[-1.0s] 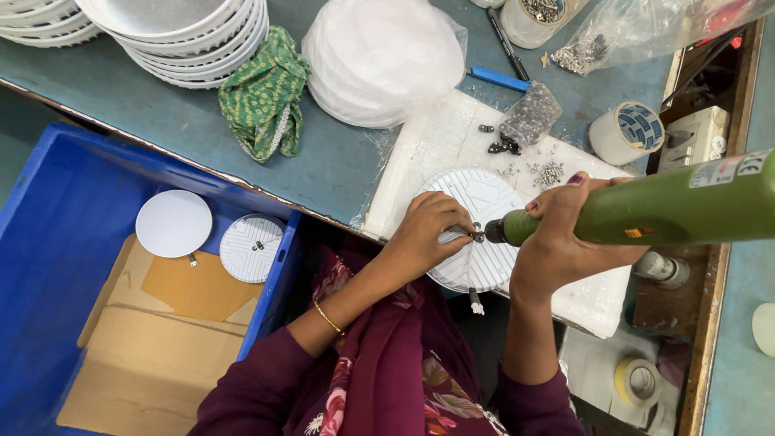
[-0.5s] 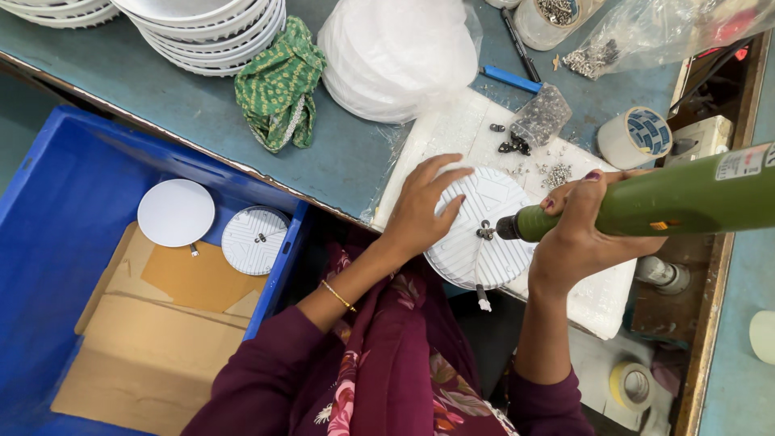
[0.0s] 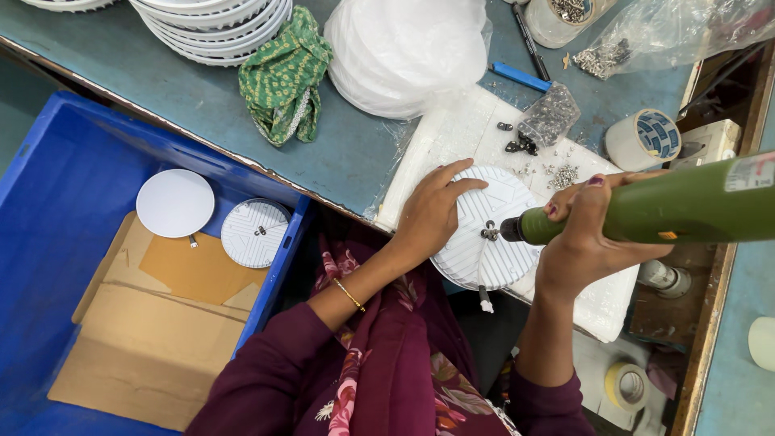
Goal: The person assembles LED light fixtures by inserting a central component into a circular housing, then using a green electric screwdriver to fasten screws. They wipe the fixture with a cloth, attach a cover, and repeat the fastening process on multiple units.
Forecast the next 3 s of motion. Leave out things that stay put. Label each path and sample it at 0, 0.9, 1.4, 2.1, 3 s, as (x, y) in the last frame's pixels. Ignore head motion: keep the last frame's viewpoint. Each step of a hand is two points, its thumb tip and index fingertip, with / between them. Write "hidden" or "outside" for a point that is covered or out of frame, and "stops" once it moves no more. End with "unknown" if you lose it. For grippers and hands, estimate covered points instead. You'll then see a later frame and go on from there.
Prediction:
green electric screwdriver: (656, 207) (652, 215) (647, 215) (643, 211) (634, 196)
left hand: (448, 201)/(480, 186) (462, 222)/(478, 234) (461, 222)/(478, 232) (458, 220)/(476, 227) (453, 216)/(477, 219)
right hand: (593, 183)/(642, 190) (615, 183)/(668, 185) (602, 182)/(642, 183) (590, 185)/(633, 184) (593, 179)/(644, 166)

